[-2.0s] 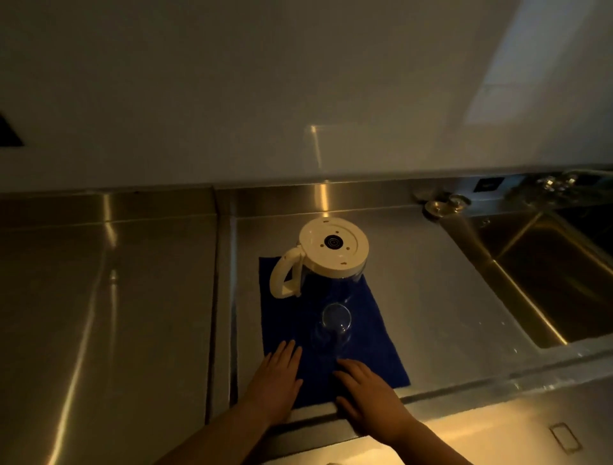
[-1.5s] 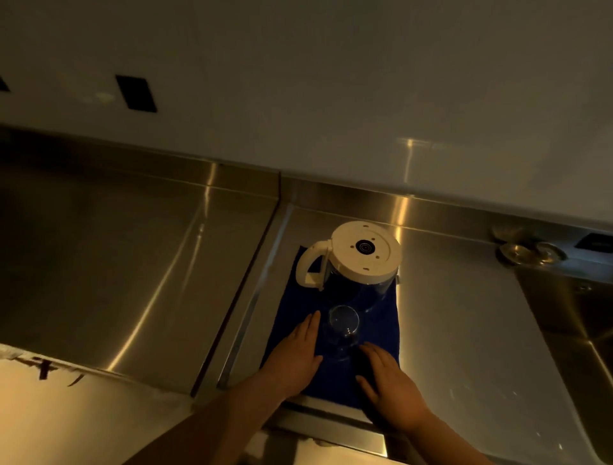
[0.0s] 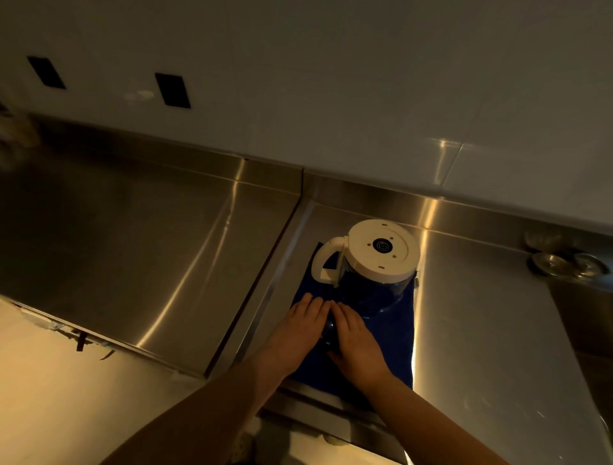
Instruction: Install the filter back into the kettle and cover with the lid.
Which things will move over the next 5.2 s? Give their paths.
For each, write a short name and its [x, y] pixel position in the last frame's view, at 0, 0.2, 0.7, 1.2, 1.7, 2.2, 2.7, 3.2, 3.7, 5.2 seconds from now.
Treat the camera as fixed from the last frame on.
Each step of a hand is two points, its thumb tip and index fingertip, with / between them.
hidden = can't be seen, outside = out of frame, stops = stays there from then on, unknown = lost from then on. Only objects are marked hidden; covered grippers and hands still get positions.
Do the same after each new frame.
clear drinking glass: [330, 329] [330, 330] [354, 342] [356, 348] [365, 345] [360, 338] [353, 339] [354, 337] stops
left hand: [304, 332]/[324, 294] [303, 335]/[324, 298] [340, 351]/[348, 311] [335, 346]/[352, 313] [364, 350]/[364, 307] [356, 345]/[360, 300] [351, 350]/[348, 301] [361, 350]/[354, 305] [361, 295]/[360, 255] [336, 270]/[363, 234]
right hand: [326, 347]/[331, 300] [327, 347]/[331, 301] [361, 361]/[360, 316] [358, 365]/[359, 315] [360, 362]/[364, 314] [348, 354]/[361, 301] [336, 350]/[345, 301] [347, 346]/[352, 305] [362, 281]/[371, 248] [355, 266]/[362, 238]

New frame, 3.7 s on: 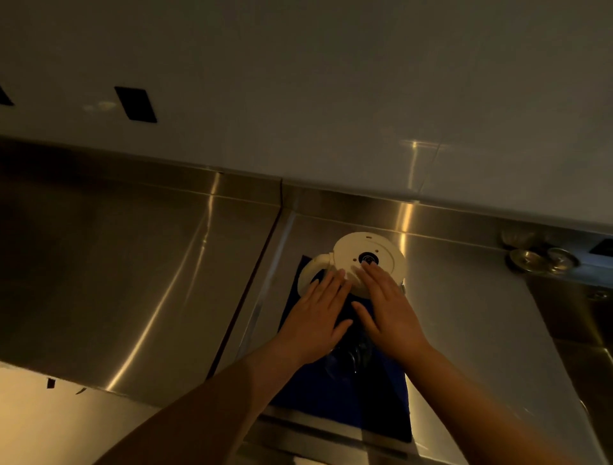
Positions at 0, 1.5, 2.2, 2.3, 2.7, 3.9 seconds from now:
glass kettle with cream handle and base: [364, 278] [368, 273] [373, 271] [375, 270] [378, 278] [372, 277]
left hand: [351, 315]/[348, 274] [323, 287]/[348, 249] [341, 268]/[338, 237] [352, 265]/[352, 230] [351, 268]/[358, 229] [367, 262]/[379, 228]
right hand: [351, 301]/[357, 266] [342, 284]/[348, 254] [342, 275]/[341, 237] [349, 269]/[352, 229] [379, 270]/[382, 240] [385, 279]/[383, 234]

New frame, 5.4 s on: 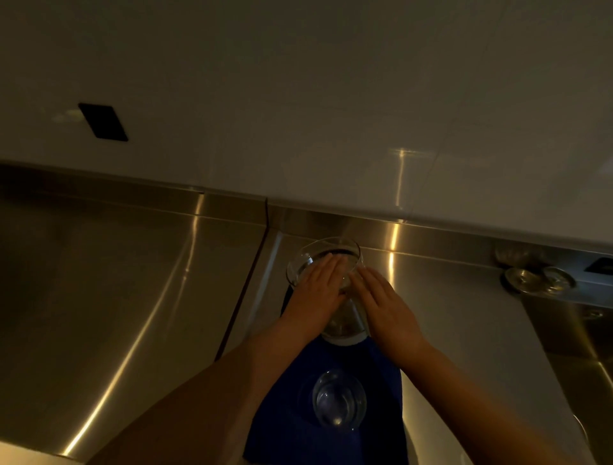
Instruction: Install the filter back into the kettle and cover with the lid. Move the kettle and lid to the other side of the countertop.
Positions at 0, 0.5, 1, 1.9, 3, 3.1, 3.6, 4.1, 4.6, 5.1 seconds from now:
glass kettle with cream handle and base: [335, 292] [348, 295] [360, 301] [356, 299] [337, 298] [323, 297] [193, 326] [18, 358] outside outside
clear drinking glass: [339, 399] [339, 399] [339, 399] [339, 410] [315, 388] [300, 385] [121, 439] outside outside outside
left hand: [348, 288]/[344, 250] [360, 309]/[358, 273] [364, 328]/[369, 289] [361, 394]/[359, 358] [332, 402]/[328, 345] [315, 402]/[310, 346] [139, 436]/[137, 377] outside outside outside
right hand: [370, 317]/[353, 272] [378, 339]/[369, 287] [383, 337]/[383, 310] [364, 327]/[364, 323] [346, 340]/[343, 335] [328, 340]/[323, 335] [171, 371]/[163, 368] outside outside outside

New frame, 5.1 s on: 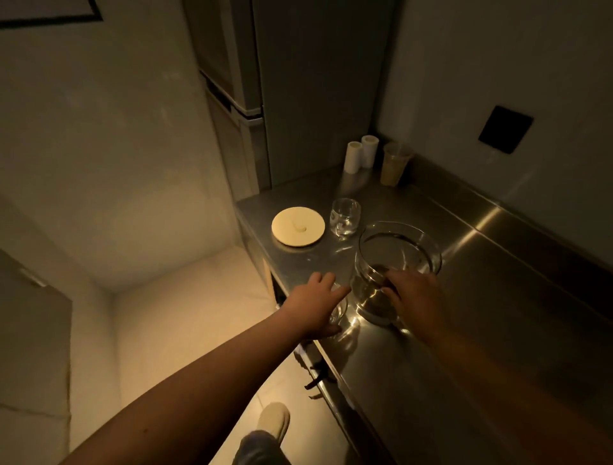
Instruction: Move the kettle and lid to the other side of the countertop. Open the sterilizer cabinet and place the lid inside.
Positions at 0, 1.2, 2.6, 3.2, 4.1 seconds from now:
glass kettle with cream handle and base: [391, 272] [389, 242] stops
clear drinking glass: [335, 309] [326, 264] stops
left hand: [340, 323]/[351, 279] [310, 244]/[318, 212] [231, 179]/[240, 178] [208, 112]/[218, 95] [209, 113]/[219, 95]
right hand: [383, 288]/[379, 285] [322, 216]/[331, 199] [227, 177]/[237, 171] [208, 117]/[219, 100] [215, 115]/[226, 102]

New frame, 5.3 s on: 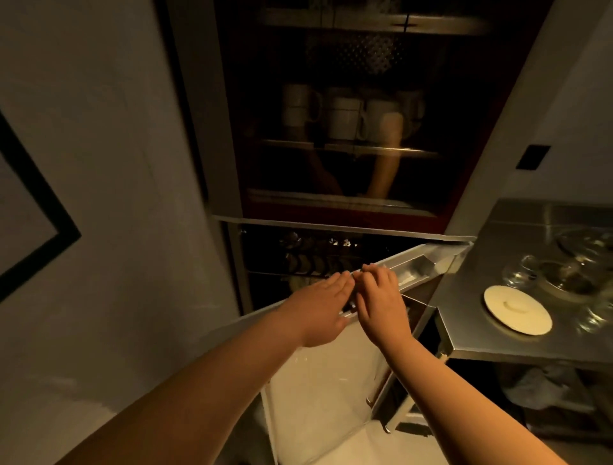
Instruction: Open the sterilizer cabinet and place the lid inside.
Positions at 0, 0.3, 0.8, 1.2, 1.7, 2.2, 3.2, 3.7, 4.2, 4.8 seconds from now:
steel-framed glass sterilizer cabinet door: [333, 364] [325, 388] [395, 419] [451, 441] [502, 424] [482, 387] hidden hidden hidden hidden
left hand: [352, 309]/[355, 269] [369, 330]/[382, 293] [434, 364]/[440, 317] [472, 370]/[480, 323] [488, 343]/[507, 305] [479, 297]/[501, 272] [554, 303]/[571, 286] [526, 309]/[537, 305] [526, 313]/[527, 304] [526, 327]/[525, 309]
right hand: [355, 292]/[356, 275] [378, 306]/[375, 292] [426, 344]/[426, 308] [468, 361]/[470, 314] [495, 337]/[503, 298] [484, 296]/[492, 268] [598, 273]/[610, 255] [593, 266]/[608, 243] [581, 262]/[583, 256] [575, 260]/[578, 258]

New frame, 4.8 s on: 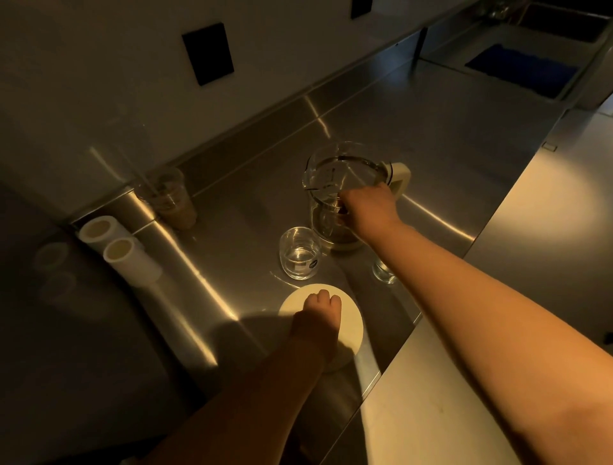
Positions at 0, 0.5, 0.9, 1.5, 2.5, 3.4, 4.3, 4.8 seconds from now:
glass kettle with cream handle and base: [344, 196] [345, 196] [349, 189] [388, 157] hidden hidden hidden outside
round cream kettle lid: [321, 326] [318, 325] [310, 326] [309, 331] outside hidden hidden outside
left hand: [342, 355]/[329, 322] [329, 309]/[322, 304] [321, 313]/[318, 296] [313, 344]/[323, 289] outside unknown
right hand: [341, 211]/[342, 204] [338, 212]/[341, 208] [340, 210]/[342, 201] [379, 198]/[376, 178] unknown

